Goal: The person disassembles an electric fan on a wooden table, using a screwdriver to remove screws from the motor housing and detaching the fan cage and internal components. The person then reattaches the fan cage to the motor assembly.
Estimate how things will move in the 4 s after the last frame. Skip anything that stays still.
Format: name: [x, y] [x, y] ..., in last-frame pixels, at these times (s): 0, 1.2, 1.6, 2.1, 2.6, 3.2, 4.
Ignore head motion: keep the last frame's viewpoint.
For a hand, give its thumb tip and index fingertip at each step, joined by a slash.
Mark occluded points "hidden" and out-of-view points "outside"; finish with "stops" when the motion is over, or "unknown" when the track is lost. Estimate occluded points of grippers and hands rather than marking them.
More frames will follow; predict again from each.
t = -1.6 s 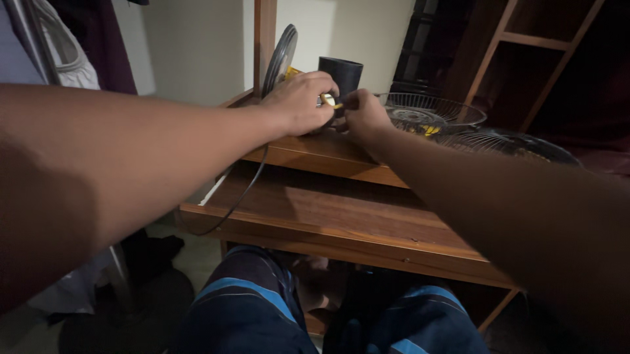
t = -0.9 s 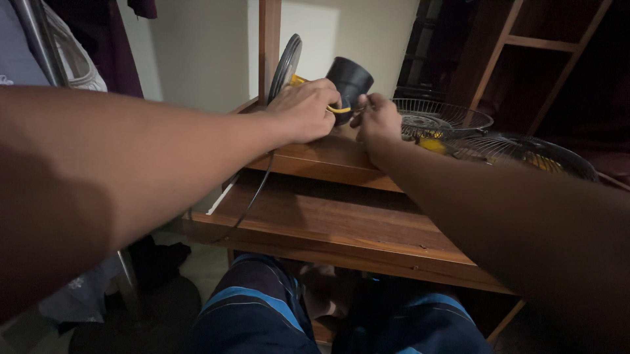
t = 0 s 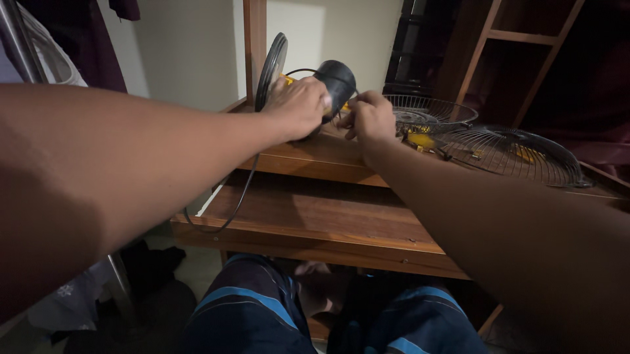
fan motor with yellow neck and round base: [283, 93] [292, 109] [290, 110] [286, 111] [288, 112] [289, 114] [280, 113]
black plastic motor cover: [336, 85] [337, 83] [338, 85] [335, 87] [328, 77] [348, 87] [346, 105]
left hand: [327, 97]/[322, 103] [335, 109]/[320, 102] [334, 108]/[317, 97] [321, 113]/[310, 104] [319, 114]/[310, 105] [308, 109]/[315, 58] [336, 105]/[323, 101]
right hand: [353, 103]/[347, 104] [334, 81]/[335, 82] [340, 79]/[351, 84] [340, 84]/[346, 90] [325, 90]/[340, 91] [322, 90]/[336, 89] [322, 115]/[327, 124]

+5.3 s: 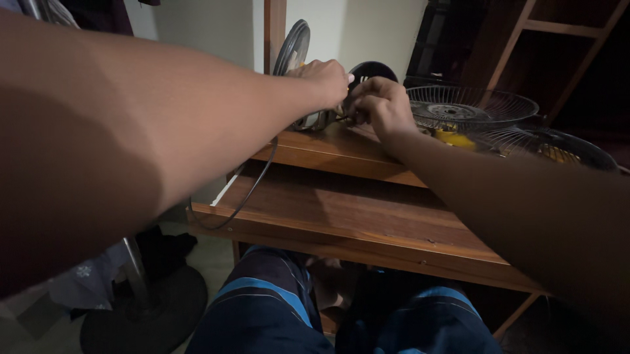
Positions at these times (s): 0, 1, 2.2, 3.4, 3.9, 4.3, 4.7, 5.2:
black plastic motor cover: [372, 85] [376, 100] [378, 88] [371, 99] stops
left hand: [350, 81]/[338, 98] [363, 77]/[360, 88] [369, 81]/[358, 84] [371, 87]/[368, 85] [371, 94]/[365, 93] [363, 85]/[356, 87] [370, 90]/[363, 94] [369, 85]/[360, 88]
right hand: [360, 102]/[351, 94] [367, 92]/[356, 97] [371, 94]/[372, 94] [380, 87]/[381, 88] [380, 86]/[381, 88] [367, 117]/[364, 115] [376, 92]/[376, 86] [376, 92]/[380, 92]

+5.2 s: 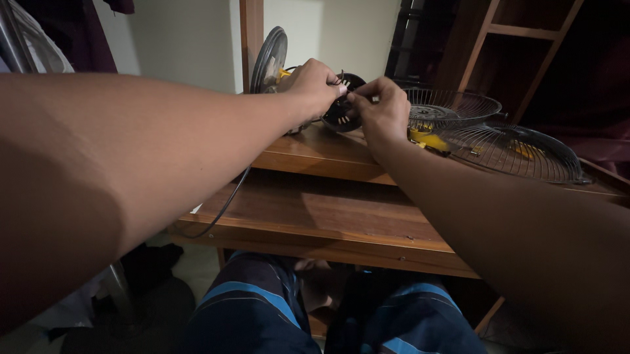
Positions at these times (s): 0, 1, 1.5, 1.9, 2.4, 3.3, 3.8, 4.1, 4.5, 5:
left hand: [345, 90]/[337, 93] [343, 92]/[336, 97] [342, 92]/[336, 100] [336, 99]/[342, 99] [341, 91]/[336, 96] [340, 98]/[334, 98] [333, 102]/[333, 104] [332, 110]/[338, 111] [340, 98]/[336, 100] [335, 104]/[336, 108]
right hand: [351, 97]/[356, 96] [356, 95]/[356, 86] [347, 98]/[348, 89] [357, 95]/[352, 109] [351, 96]/[354, 87] [362, 95]/[356, 100] [344, 100]/[347, 103] [350, 101]/[347, 112] [348, 95]/[347, 87] [348, 104]/[344, 113]

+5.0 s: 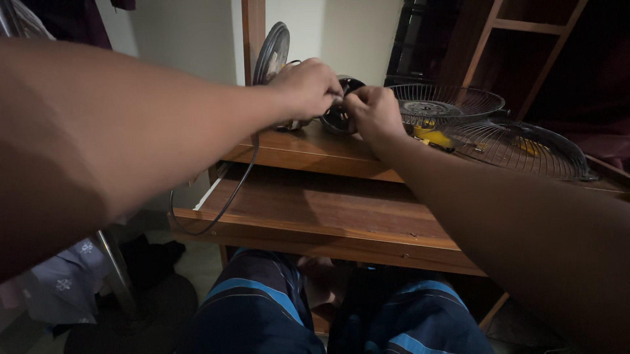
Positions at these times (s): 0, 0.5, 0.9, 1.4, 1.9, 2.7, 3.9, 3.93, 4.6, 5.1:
left hand: [335, 101]/[337, 104] [345, 93]/[340, 94] [340, 95]/[338, 94] [331, 99]/[341, 101] [340, 84]/[332, 74] [339, 95]/[337, 99] [341, 92]/[337, 93] [340, 91]/[336, 92] [342, 97]/[339, 94] [343, 108]/[336, 109]
right hand: [349, 100]/[345, 109] [353, 92]/[351, 89] [347, 94]/[346, 92] [354, 98]/[351, 104] [341, 97]/[342, 98] [352, 92]/[354, 89] [350, 90]/[353, 80] [351, 93]/[353, 83] [349, 93]/[350, 93] [355, 98]/[352, 112]

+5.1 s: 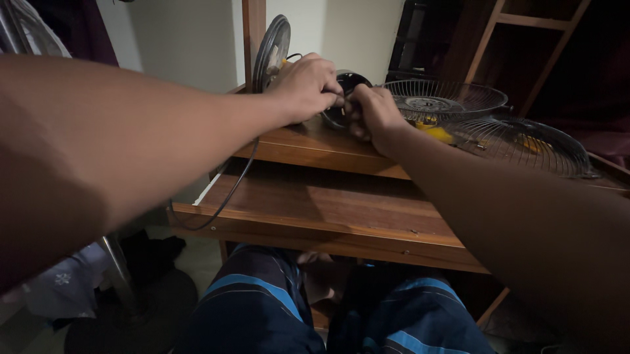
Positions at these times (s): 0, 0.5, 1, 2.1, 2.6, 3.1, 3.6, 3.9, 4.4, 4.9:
left hand: [342, 104]/[336, 105] [340, 94]/[336, 95] [332, 102]/[332, 102] [331, 103]/[330, 103] [338, 96]/[333, 97] [335, 104]/[333, 101] [335, 107]/[335, 107] [339, 95]/[332, 101] [326, 107]/[331, 116] [300, 120]/[296, 71]
right hand: [355, 94]/[351, 108] [341, 97]/[341, 94] [347, 92]/[342, 111] [348, 96]/[343, 114] [355, 93]/[353, 87] [342, 99]/[343, 102] [343, 91]/[337, 109] [347, 90]/[344, 85] [342, 103]/[337, 115] [358, 100]/[351, 106]

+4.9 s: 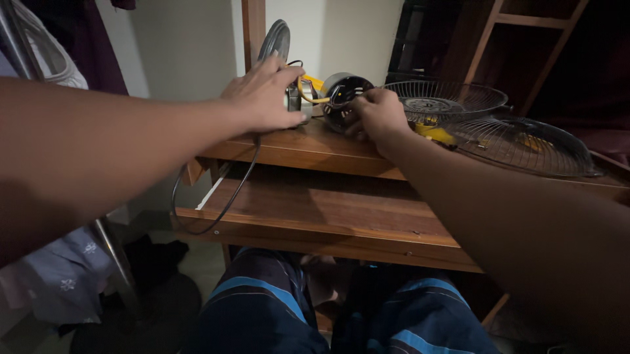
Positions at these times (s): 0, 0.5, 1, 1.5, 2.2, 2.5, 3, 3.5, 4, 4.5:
black plastic motor cover: [348, 102] [345, 98] [347, 94] [337, 94] stops
wire fan grille with center ring: [435, 100] [435, 100] [435, 100] [435, 100] [430, 97] [428, 99] [424, 98] [425, 100] [426, 99] [417, 89]
left hand: [300, 122]/[296, 73] [314, 112]/[289, 80] [321, 109]/[289, 83] [311, 103]/[286, 78] [313, 88]/[280, 84] [309, 85]/[283, 83] [295, 85]/[285, 93] [275, 80]/[285, 82] [296, 99]/[283, 75] [310, 106]/[278, 78]
right hand: [358, 101]/[351, 106] [340, 106]/[344, 104] [341, 109]/[338, 112] [389, 120]/[390, 108] [402, 124]/[397, 112] [399, 126]/[396, 113] [370, 132]/[369, 127] [368, 132]/[361, 130] [399, 128]/[392, 123] [408, 111]/[394, 105]

